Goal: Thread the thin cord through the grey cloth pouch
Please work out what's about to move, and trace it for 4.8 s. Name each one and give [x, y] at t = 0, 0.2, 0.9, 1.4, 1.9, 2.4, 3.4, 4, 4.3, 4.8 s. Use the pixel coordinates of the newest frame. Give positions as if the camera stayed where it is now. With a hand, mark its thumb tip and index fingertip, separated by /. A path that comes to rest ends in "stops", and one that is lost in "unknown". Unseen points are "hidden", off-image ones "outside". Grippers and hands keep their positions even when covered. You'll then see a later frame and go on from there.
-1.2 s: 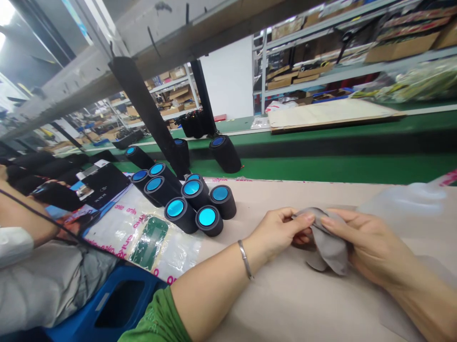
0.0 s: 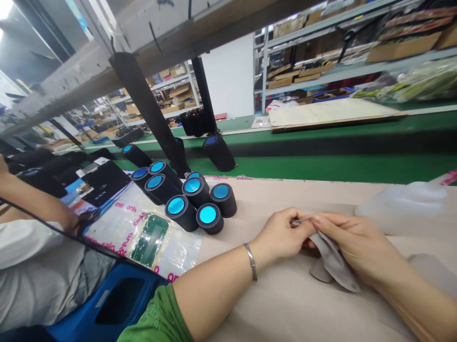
grey cloth pouch: [331, 255] [336, 258] [341, 257] [337, 258] [337, 259] [335, 259] [336, 263] [335, 262] [334, 259] [332, 258]
thin dark cord: [301, 220] [304, 222] [314, 223] [313, 225] [314, 226] [314, 225] [313, 228] [312, 227] stops
left hand: [322, 223]/[310, 226] [326, 225]/[313, 229] [338, 227]/[317, 227] [334, 230]/[312, 224] [331, 231]/[314, 223] [330, 235]/[313, 221] [330, 237]/[311, 218] [327, 236]/[312, 220] [328, 232]/[317, 223] [329, 230]/[318, 224]
right hand: [310, 219]/[304, 227] [312, 222]/[309, 230] [330, 238]/[326, 227] [316, 234]/[318, 231] [320, 237]/[319, 231] [319, 231]/[315, 229] [314, 230]/[315, 232] [313, 234]/[313, 231] [315, 226]/[308, 226] [317, 240]/[315, 226]

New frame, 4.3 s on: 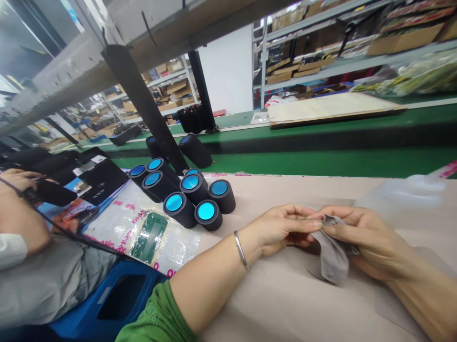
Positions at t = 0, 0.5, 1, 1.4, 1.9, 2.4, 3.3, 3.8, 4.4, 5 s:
thin dark cord: [313, 219] [311, 218] [309, 217] [306, 218] stops
right hand: [314, 221]/[306, 221] [315, 234]/[313, 221] [315, 227]/[310, 218] [315, 234]/[314, 223] [311, 232]/[311, 222] [312, 233]/[313, 222] [311, 236]/[312, 223] [311, 235]/[312, 223] [309, 233]/[309, 222] [309, 232]/[310, 223]

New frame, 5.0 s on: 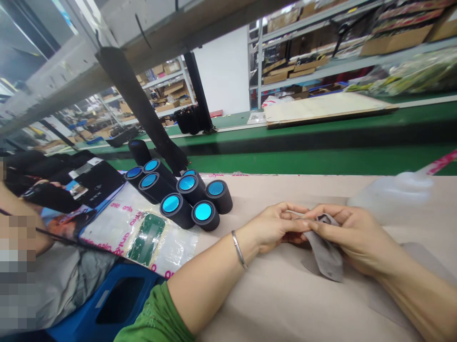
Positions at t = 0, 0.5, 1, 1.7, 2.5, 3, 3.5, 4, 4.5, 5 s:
grey cloth pouch: [326, 251] [326, 250] [326, 250] [325, 250] [325, 250] [323, 247] [326, 240] [325, 247] [326, 246] [324, 236]
thin dark cord: [298, 214] [298, 213] [298, 214] [298, 214] [297, 214] [298, 213] [308, 206] [305, 211] [298, 212] [301, 212]
left hand: [320, 226]/[306, 212] [319, 225]/[306, 213] [319, 224]/[306, 213] [320, 224]/[306, 213] [319, 223]/[306, 213] [320, 221]/[308, 213] [316, 213]/[309, 217] [321, 216]/[311, 223] [324, 223]/[307, 213] [325, 218]/[311, 214]
right hand: [303, 230]/[305, 221] [305, 231]/[305, 221] [304, 225]/[306, 220] [306, 232]/[306, 221] [307, 224]/[305, 219] [312, 224]/[306, 216] [318, 215]/[312, 205] [306, 218]/[292, 206] [303, 223]/[304, 219] [310, 214]/[309, 211]

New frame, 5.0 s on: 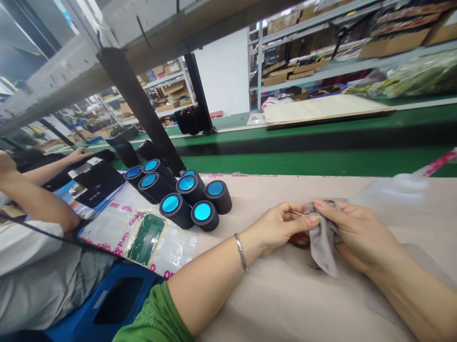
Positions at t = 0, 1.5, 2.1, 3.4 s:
grey cloth pouch: [323, 237] [313, 242] [328, 233] [316, 229]
thin dark cord: [300, 213] [308, 208] [312, 205] [310, 235]
left hand: [323, 219]/[310, 214] [318, 213]/[303, 206] [306, 207]/[309, 205] [310, 220]/[310, 219]
right hand: [309, 215]/[308, 211] [305, 222]/[297, 217] [314, 207]/[308, 210] [316, 220]/[311, 220]

